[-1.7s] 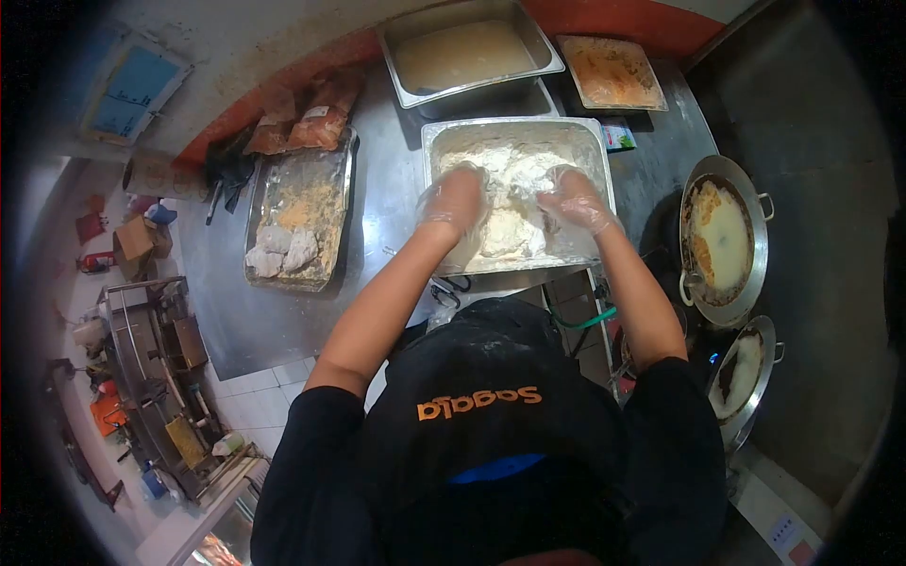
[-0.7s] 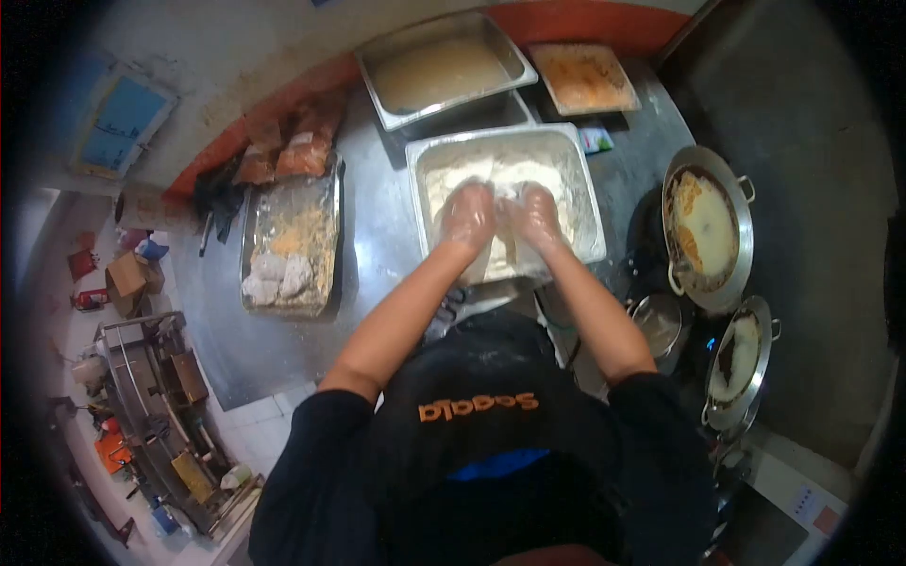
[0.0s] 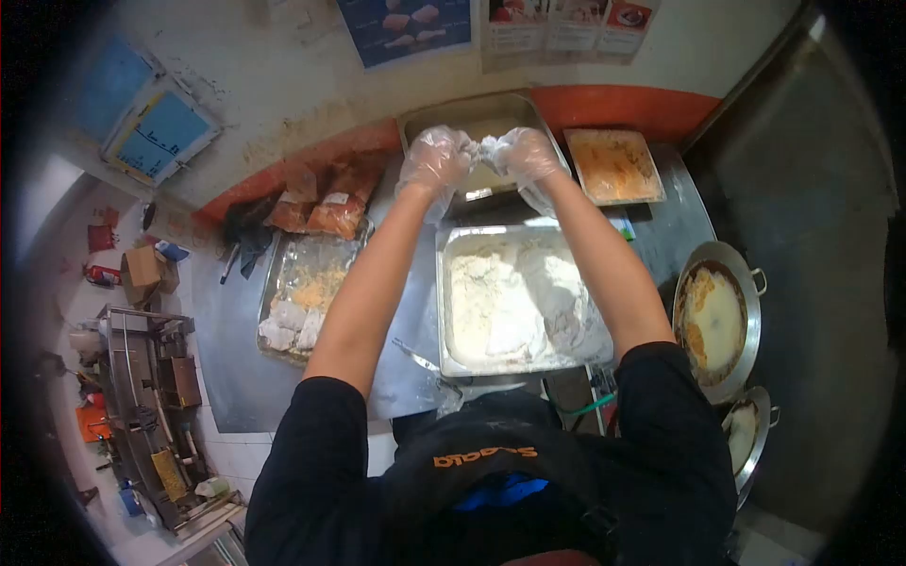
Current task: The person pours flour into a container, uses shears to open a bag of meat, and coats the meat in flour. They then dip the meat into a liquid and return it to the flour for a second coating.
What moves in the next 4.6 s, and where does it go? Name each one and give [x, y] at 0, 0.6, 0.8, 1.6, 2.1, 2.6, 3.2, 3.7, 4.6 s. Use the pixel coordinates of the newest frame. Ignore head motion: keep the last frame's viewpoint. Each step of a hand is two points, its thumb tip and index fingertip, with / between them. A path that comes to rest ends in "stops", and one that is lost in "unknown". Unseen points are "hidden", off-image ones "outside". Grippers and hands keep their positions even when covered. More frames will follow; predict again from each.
steel pan of flour: [521, 300] [521, 300] [521, 300] [521, 300] [524, 299] [505, 282] stops
oblong raw chicken piece: [464, 146] [468, 148] [469, 149] [483, 214] [458, 280] stops
broad pink chicken piece: [494, 149] [489, 150] [488, 151] [508, 225] [492, 266] stops
left hand: [470, 155]/[463, 148] [461, 158]/[454, 156] [461, 143]/[455, 144] [487, 207]/[472, 198] [452, 275]/[434, 250] [428, 273]/[409, 253] [496, 316]/[486, 307] [515, 299]/[509, 296] [501, 298]/[485, 291]
right hand: [490, 148]/[503, 160] [492, 156]/[499, 150] [489, 149]/[497, 145] [526, 223]/[524, 214] [599, 268]/[607, 251] [572, 248]/[582, 241] [543, 292]/[550, 281] [534, 284]/[538, 280] [562, 276]/[573, 262]

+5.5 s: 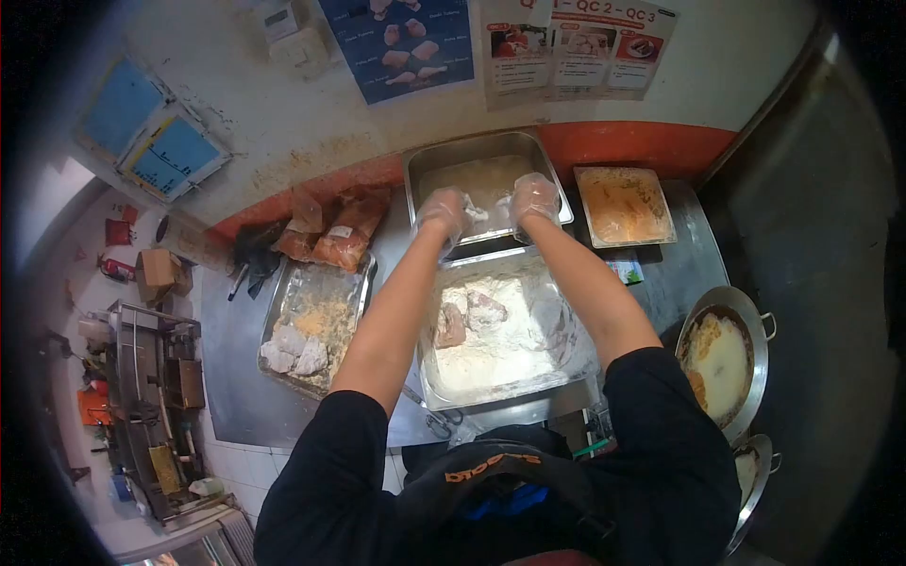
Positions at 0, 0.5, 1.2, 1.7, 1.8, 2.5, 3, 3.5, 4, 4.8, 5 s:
rounded raw chicken piece: [473, 215] [469, 191] [463, 266] [462, 305] [461, 312] [460, 359] stops
small raw chicken piece: [508, 211] [498, 190] [502, 271] [496, 307] [494, 314] [486, 355] stops
left hand: [466, 212]/[461, 203] [476, 196]/[459, 188] [470, 284]/[448, 252] [497, 355]/[492, 344] [509, 354]/[503, 344] [567, 339]/[565, 323] [569, 332]/[565, 305] [546, 365]/[553, 352] [533, 361]/[536, 347] [491, 304]/[474, 290] [476, 304]/[459, 292]
right hand: [518, 187]/[521, 186] [515, 170]/[526, 168] [519, 262]/[527, 249] [536, 314]/[538, 311] [533, 313]/[537, 310] [528, 307]/[537, 298] [518, 304]/[527, 270] [537, 282]/[548, 264] [557, 287]/[567, 270] [513, 289]/[523, 274] [517, 288]/[528, 282]

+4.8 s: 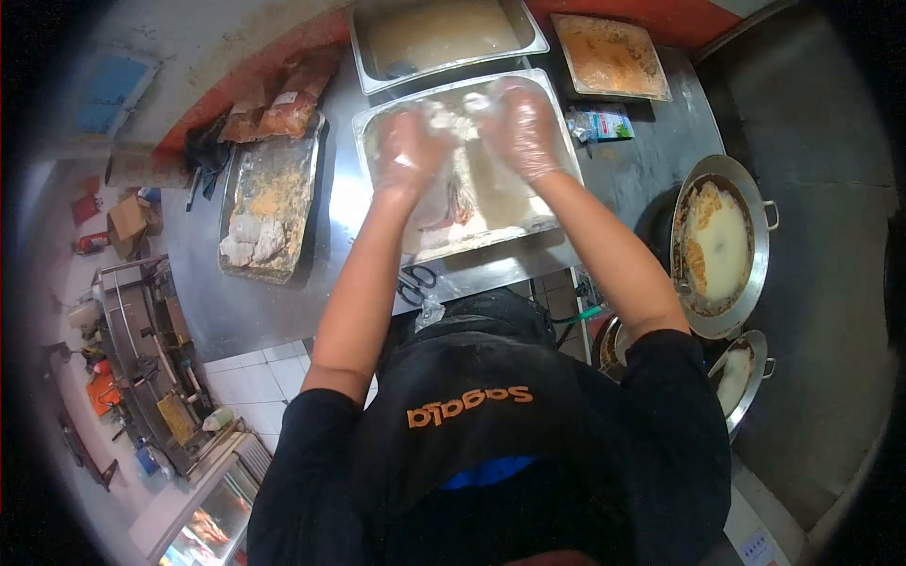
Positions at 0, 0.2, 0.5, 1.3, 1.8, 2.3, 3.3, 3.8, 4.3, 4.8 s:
plump raw chicken piece: [440, 125] [433, 130] [389, 107] [389, 59] [422, 19] [426, 34] [435, 76] [451, 136] stops
narrow raw chicken piece: [481, 108] [483, 112] [498, 125] [518, 56] [469, 22] [478, 47] [497, 113] [503, 144] [503, 144] hidden
left hand: [450, 133]/[430, 121] [432, 136]/[413, 127] [396, 130]/[378, 120] [373, 84]/[365, 56] [424, 27]/[421, 20] [419, 55]/[416, 46] [435, 79]/[428, 59] [375, 154]/[381, 140] [382, 194]/[388, 175] [371, 197]/[373, 177]
right hand: [476, 115]/[488, 98] [482, 114]/[494, 107] [506, 123]/[521, 94] [543, 41]/[545, 31] outside [476, 32]/[485, 28] [484, 74]/[506, 67] [469, 204]/[479, 195] [450, 217]/[464, 199] [470, 164]/[479, 147]

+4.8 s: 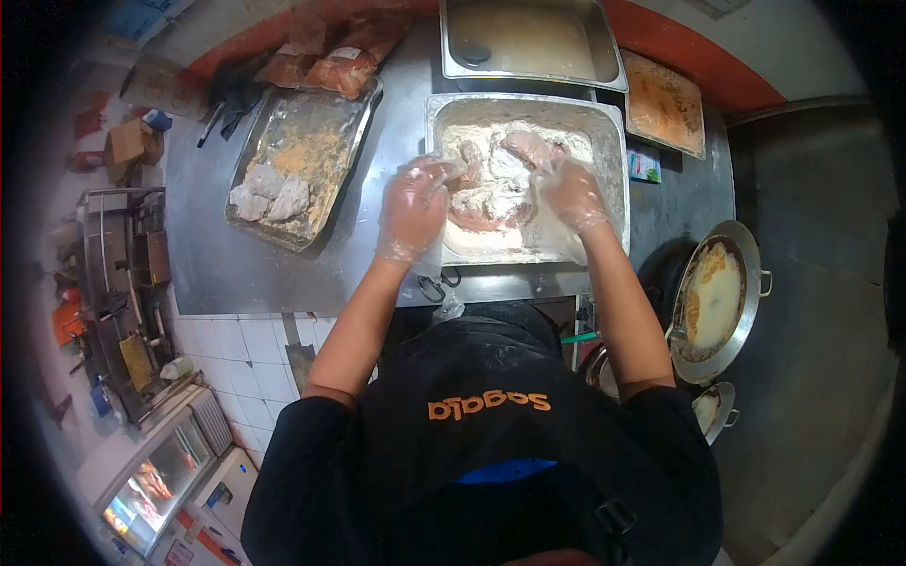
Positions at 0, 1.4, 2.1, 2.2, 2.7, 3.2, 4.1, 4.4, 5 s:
flour-dusted chicken piece: hidden hidden [522, 152] [528, 160] [523, 150] [533, 158] [580, 123] [547, 41] [530, 39]
left hand: [436, 186]/[443, 166] [445, 165]/[446, 136] [445, 165]/[451, 142] [445, 165]/[449, 143] [446, 164]/[449, 142] [453, 171]/[452, 148] [453, 167]/[458, 145] stops
right hand: [535, 180]/[544, 165] [501, 148]/[512, 135] [524, 162]/[542, 138] [527, 170]/[540, 152] [527, 158]/[542, 138] [542, 162]/[553, 143] [596, 117]/[586, 114] [559, 44]/[561, 30] [528, 43]/[535, 32]

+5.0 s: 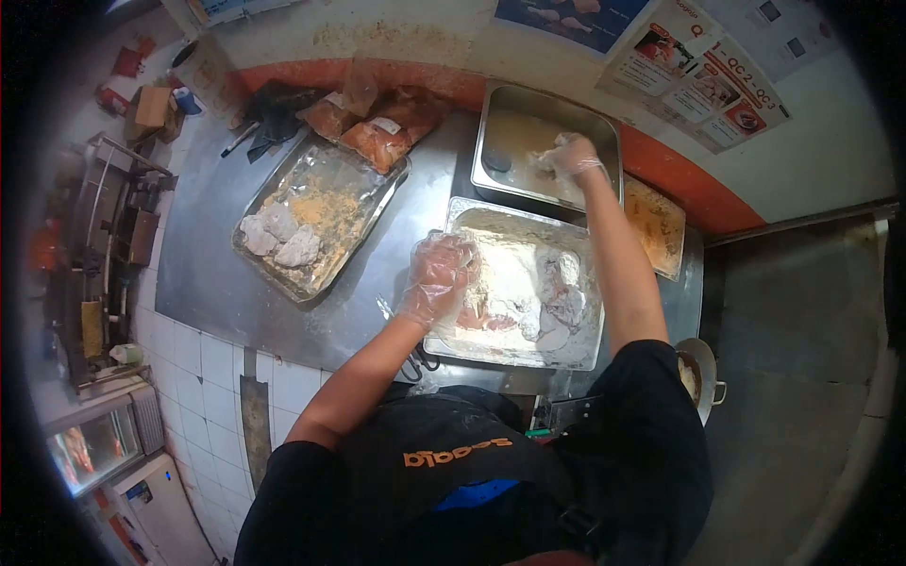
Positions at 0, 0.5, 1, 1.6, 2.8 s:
flour-dusted chicken piece: [549, 157] [573, 204] [535, 234] [495, 267] [495, 267]
white flour-coated chicken piece: [297, 249] [297, 249] [297, 249] hidden [327, 244]
left hand: [465, 271]/[473, 251] [414, 270]/[429, 238] [248, 264]/[243, 236] [266, 229]/[257, 212] [296, 240]/[293, 226]
right hand: [547, 161]/[555, 150] [581, 204]/[580, 177] [469, 271]/[482, 232] [288, 258]/[294, 251] [324, 237]/[337, 231]

